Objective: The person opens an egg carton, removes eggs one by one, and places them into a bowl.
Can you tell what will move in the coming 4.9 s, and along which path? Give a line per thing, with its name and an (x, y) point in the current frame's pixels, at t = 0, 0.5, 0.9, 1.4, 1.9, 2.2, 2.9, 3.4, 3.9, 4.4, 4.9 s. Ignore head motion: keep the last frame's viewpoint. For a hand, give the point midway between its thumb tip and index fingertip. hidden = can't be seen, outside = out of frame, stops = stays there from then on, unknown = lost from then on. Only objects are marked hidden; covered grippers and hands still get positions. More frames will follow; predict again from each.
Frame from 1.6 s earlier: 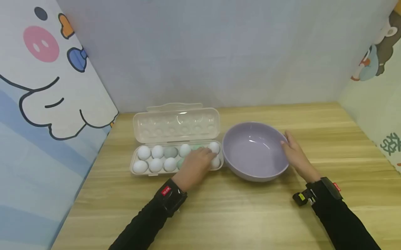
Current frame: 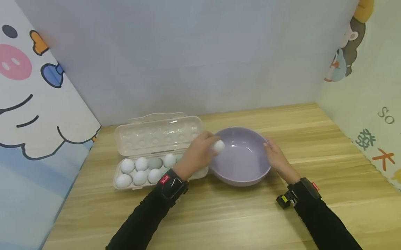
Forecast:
white egg: (219, 146) (235, 149) (237, 154) (236, 158) stops
white egg: (198, 155) (198, 155) (198, 155) (198, 155) (198, 155) (198, 155) (200, 156) (200, 157) (198, 151) (218, 145) (235, 164)
left hand: (216, 145) (229, 148) (230, 153) (229, 156) (227, 158) (218, 143) (196, 152) (197, 154) (196, 151) (211, 146) (230, 161)

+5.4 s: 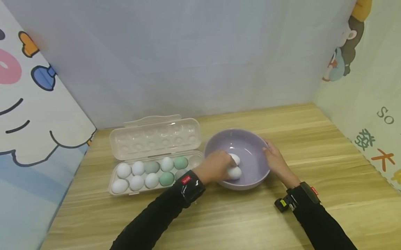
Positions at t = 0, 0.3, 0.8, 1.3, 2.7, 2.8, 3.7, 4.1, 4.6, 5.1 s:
green egg: (180, 162) (180, 162) (180, 162) (180, 162) (194, 155) (200, 153) (235, 159) (237, 163) (238, 167) (237, 166)
left hand: (230, 170) (229, 171) (226, 168) (185, 153) (190, 154) (195, 153) (231, 157) (233, 161) stops

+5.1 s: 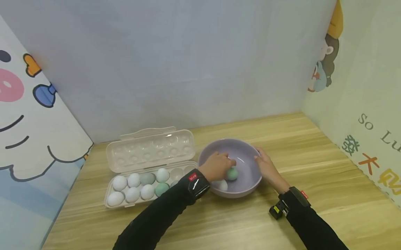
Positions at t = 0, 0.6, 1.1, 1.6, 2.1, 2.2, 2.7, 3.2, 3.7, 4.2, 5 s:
gray-green egg: (177, 186) (177, 186) (178, 186) (178, 185) (179, 180) (182, 175) (210, 162) (212, 167) (214, 170) stops
left hand: (226, 168) (185, 168) (177, 186) (176, 183) (179, 179) (182, 174) (207, 162) (208, 166) (211, 166) (205, 165) (161, 171)

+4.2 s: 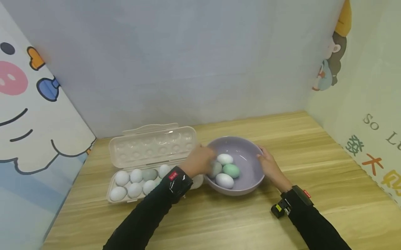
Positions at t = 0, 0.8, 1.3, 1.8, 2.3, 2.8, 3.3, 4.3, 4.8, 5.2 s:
white egg: (164, 171) (166, 171) (166, 170) (191, 150) (233, 151) (237, 156) (242, 160) (240, 163) stops
left hand: (208, 163) (163, 168) (165, 167) (188, 147) (228, 150) (234, 153) (239, 156) (216, 145) (164, 177) (166, 182)

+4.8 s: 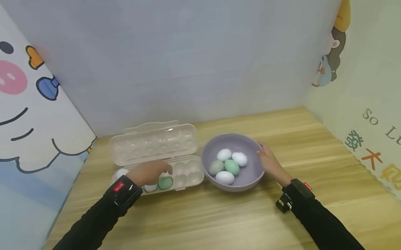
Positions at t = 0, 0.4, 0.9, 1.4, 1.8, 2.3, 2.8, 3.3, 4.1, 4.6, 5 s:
green egg: (165, 183) (167, 183) (172, 170) (221, 158) (248, 164) (248, 172) (245, 176) stops
left hand: (164, 173) (166, 179) (170, 170) (218, 158) (243, 164) (242, 168) (240, 167) (217, 155) (152, 183) (153, 183) (154, 179)

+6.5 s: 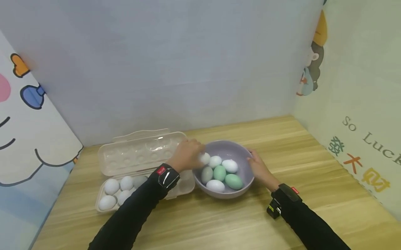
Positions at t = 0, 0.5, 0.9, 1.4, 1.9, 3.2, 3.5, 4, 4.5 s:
gray-green egg: (140, 181) (140, 181) (140, 181) (140, 181) (140, 181) (140, 180) (150, 172) (179, 165) (214, 166)
left hand: (201, 156) (202, 160) (201, 163) (202, 162) (161, 158) (143, 178) (151, 172) (176, 165) (209, 166)

